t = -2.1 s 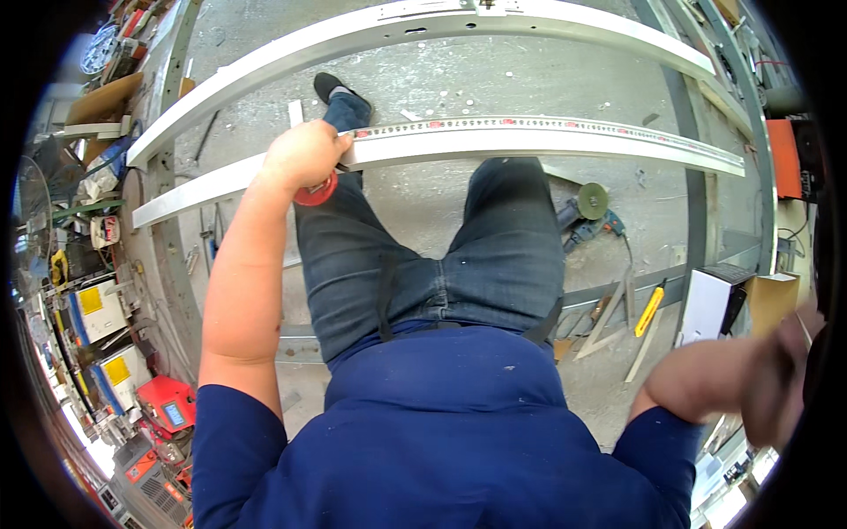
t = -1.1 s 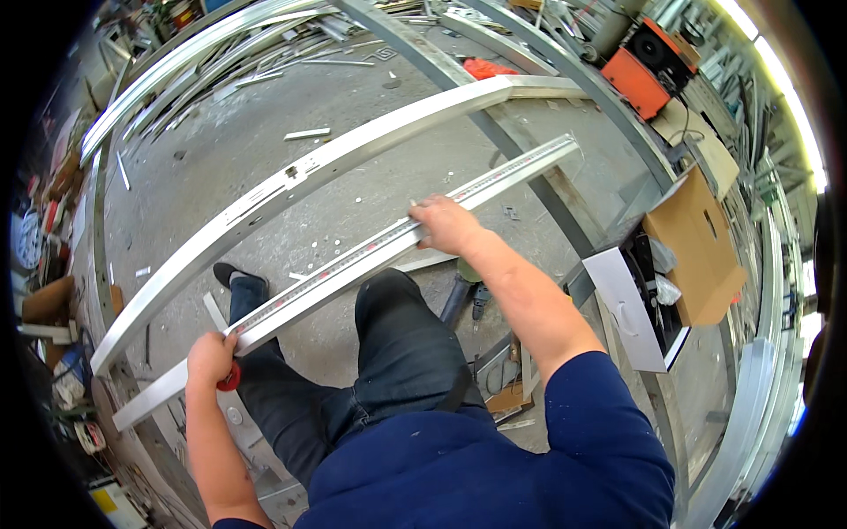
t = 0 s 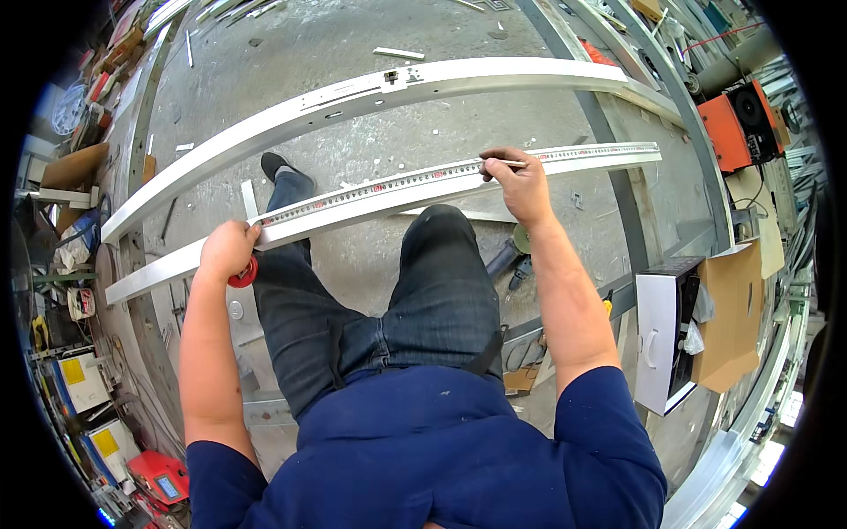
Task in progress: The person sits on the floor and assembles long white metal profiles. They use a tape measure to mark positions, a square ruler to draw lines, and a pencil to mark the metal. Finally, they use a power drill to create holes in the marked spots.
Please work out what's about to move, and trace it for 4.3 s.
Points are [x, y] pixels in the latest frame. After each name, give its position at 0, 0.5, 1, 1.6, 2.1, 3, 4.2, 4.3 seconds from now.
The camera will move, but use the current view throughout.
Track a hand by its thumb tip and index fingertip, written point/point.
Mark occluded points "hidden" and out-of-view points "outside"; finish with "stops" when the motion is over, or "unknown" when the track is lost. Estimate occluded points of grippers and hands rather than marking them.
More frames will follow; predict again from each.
red tape measure: [244, 272] [244, 272] [245, 271] [246, 271] [243, 273] [294, 401] [266, 412] [266, 412]
pencil: [508, 163] [479, 168] [474, 170] [477, 170] [498, 207] hidden hidden hidden
left hand: [257, 228]/[248, 243] [258, 227]/[249, 244] [259, 226]/[250, 244] [258, 226]/[250, 243] [260, 231]/[250, 247] [303, 369]/[311, 365] [228, 335]/[206, 323] [235, 329]/[213, 316]
right hand: [490, 161]/[482, 158] [463, 171]/[462, 170] [460, 174]/[462, 173] [461, 175]/[463, 174] [474, 210]/[471, 211] [458, 244]/[459, 245] [572, 333]/[581, 318] [574, 334]/[582, 319]

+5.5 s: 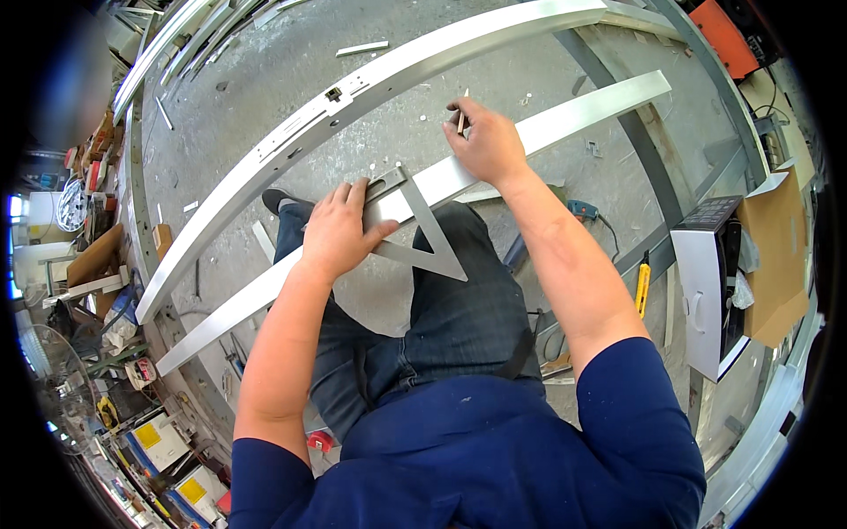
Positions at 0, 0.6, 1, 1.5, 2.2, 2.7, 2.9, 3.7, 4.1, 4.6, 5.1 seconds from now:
pencil: [462, 119] [465, 116] [464, 115] [479, 128] [445, 171] [511, 234] [510, 250] hidden hidden [633, 306] hidden
metal triangle square ruler: [417, 225] [417, 224] [418, 223] [422, 225] [425, 223] [427, 222] [420, 218] [593, 280] [625, 295] [615, 287] [624, 282]
short aluminium angle strip: [479, 194] [479, 194] [479, 194] [479, 194] [479, 194] [479, 194] [479, 194] [479, 194] [479, 194] [479, 194] [459, 196]
left hand: [389, 220]/[363, 176] [400, 225]/[371, 171] [398, 226]/[372, 171] [401, 223]/[374, 175] [403, 221]/[375, 173] [404, 220]/[374, 173] [391, 207]/[366, 174] [332, 310]/[288, 274] [298, 277]/[264, 250] [332, 256]/[304, 222] [429, 224]/[391, 161]
right hand: [449, 126]/[453, 112] [449, 125]/[452, 111] [449, 125]/[452, 110] [452, 129]/[448, 119] [433, 175]/[432, 171] [495, 242]/[494, 243] [495, 250]/[491, 250] [620, 311]/[616, 302] [625, 329]/[620, 324] [619, 299]/[623, 293] [491, 214]/[496, 200]

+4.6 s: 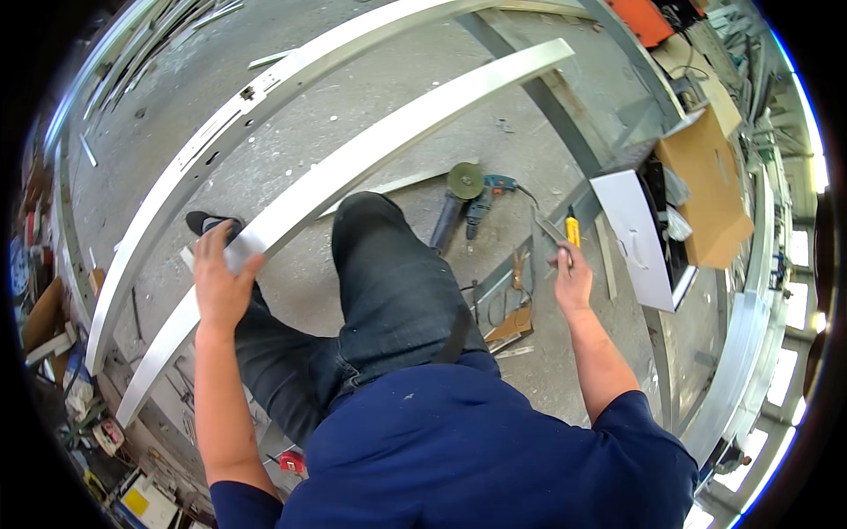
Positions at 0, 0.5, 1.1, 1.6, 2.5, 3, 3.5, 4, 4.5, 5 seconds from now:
pencil: [568, 258] hidden hidden hidden [709, 211] [316, 206] [356, 112] stops
short aluminium angle strip: [400, 183] [377, 187] [358, 192] [464, 168] [534, 283] [287, 221] [265, 236] [253, 236] [256, 234] [244, 246]
left hand: [257, 254]/[226, 225] [347, 207]/[303, 153] [356, 211]/[331, 150] [351, 196]/[323, 141] [471, 281]/[453, 205] [246, 314]/[225, 299] [203, 308]/[190, 292] [197, 302]/[190, 289] [198, 303]/[190, 291] [199, 300]/[190, 284]
right hand: [552, 253]/[554, 248] [409, 201]/[412, 187] [400, 192]/[401, 174] [435, 196]/[444, 171] [655, 217]/[672, 140] [331, 230]/[308, 183] [364, 152]/[351, 130] stops

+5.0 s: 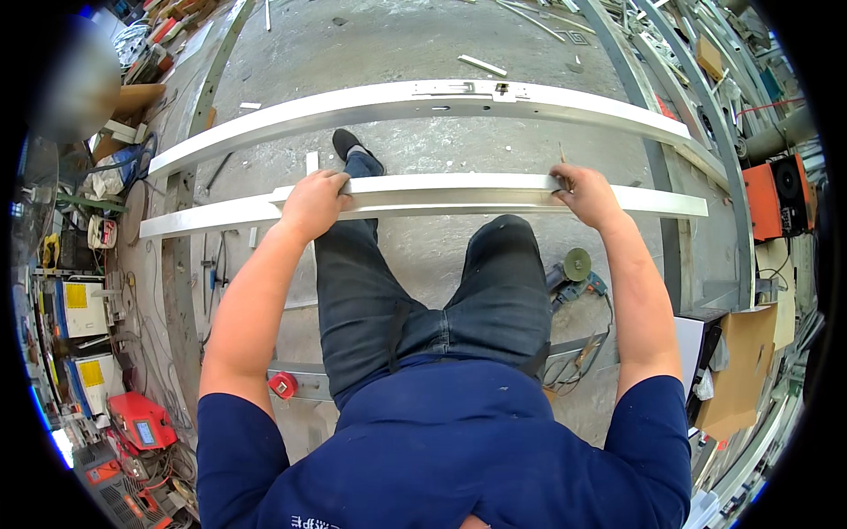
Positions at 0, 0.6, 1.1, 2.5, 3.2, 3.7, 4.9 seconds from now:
pencil: [564, 161] [561, 165] [560, 160] [425, 204] [646, 223] [597, 261] [646, 272]
short aluminium angle strip: [443, 190] [443, 191] [475, 190] [473, 185] [470, 187] [377, 89] [298, 323]
left hand: [345, 198]/[344, 180] [344, 199]/[344, 180] [405, 183]/[394, 176] [413, 184]/[401, 182] [412, 186]/[400, 182] [293, 204]/[283, 195] [299, 312]/[301, 311]
right hand: [558, 196]/[554, 176] [556, 195]/[553, 175] [556, 196]/[551, 176] [418, 209]/[417, 200] [635, 218]/[636, 214] [589, 257]/[587, 251] [635, 277]/[633, 267]

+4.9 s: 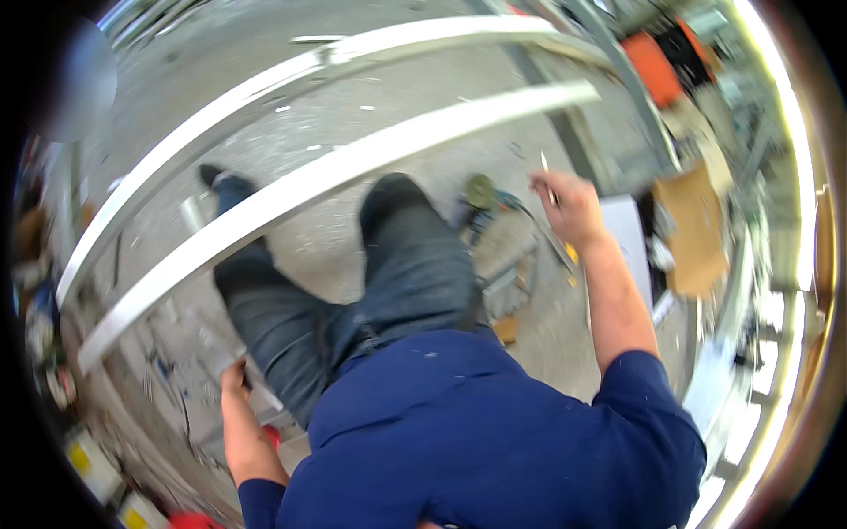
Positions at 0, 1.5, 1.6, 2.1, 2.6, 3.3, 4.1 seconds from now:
short aluminium angle strip: [245, 370] [224, 374] [225, 387] [228, 393] hidden hidden hidden
left hand: [242, 358]/[245, 356] [242, 356]/[243, 368] [244, 361]/[243, 383] [233, 331]/[241, 337] [234, 316]/[238, 330] [227, 254]/[217, 281] [273, 266]/[260, 288]
right hand: [539, 187]/[532, 178] [521, 184]/[522, 180] [519, 186]/[521, 183] [516, 227]/[520, 221] [532, 249]/[538, 247] [552, 338]/[552, 344] [556, 324]/[556, 329]

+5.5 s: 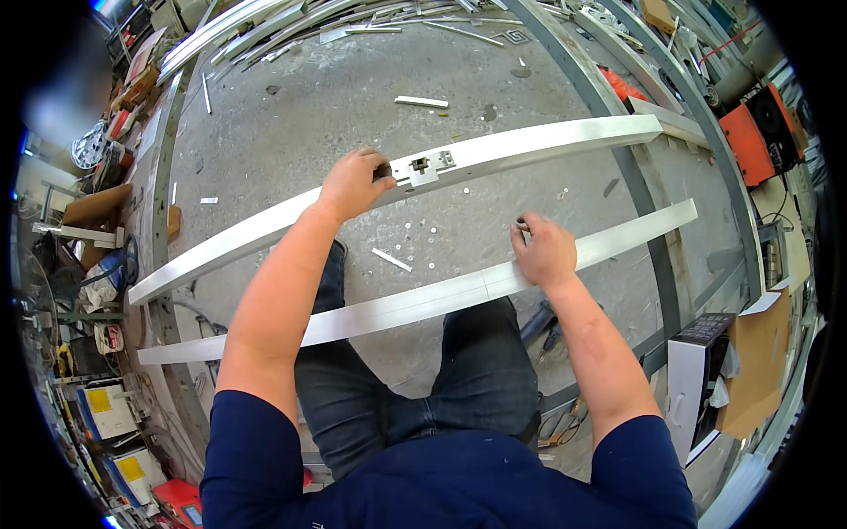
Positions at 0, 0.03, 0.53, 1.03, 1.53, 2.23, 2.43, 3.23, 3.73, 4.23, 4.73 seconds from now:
pencil: [521, 227] [522, 227] [524, 225] [521, 221] [521, 222] [503, 278] [502, 279] [507, 284] stops
metal lock strike plate: [400, 172] [401, 171] [415, 216] [428, 298] stops
left hand: [391, 182]/[386, 170] [391, 181]/[386, 169] [400, 232]/[397, 212] [424, 309]/[419, 290] [418, 311]/[414, 287] [362, 327]/[355, 302] [362, 327]/[356, 303] [369, 328]/[364, 307] stops
right hand: [516, 229]/[523, 225] [515, 228]/[523, 225] [517, 228]/[525, 228] [515, 224]/[522, 225] [515, 224]/[522, 225] [489, 294]/[483, 270] [492, 295]/[483, 274] stops

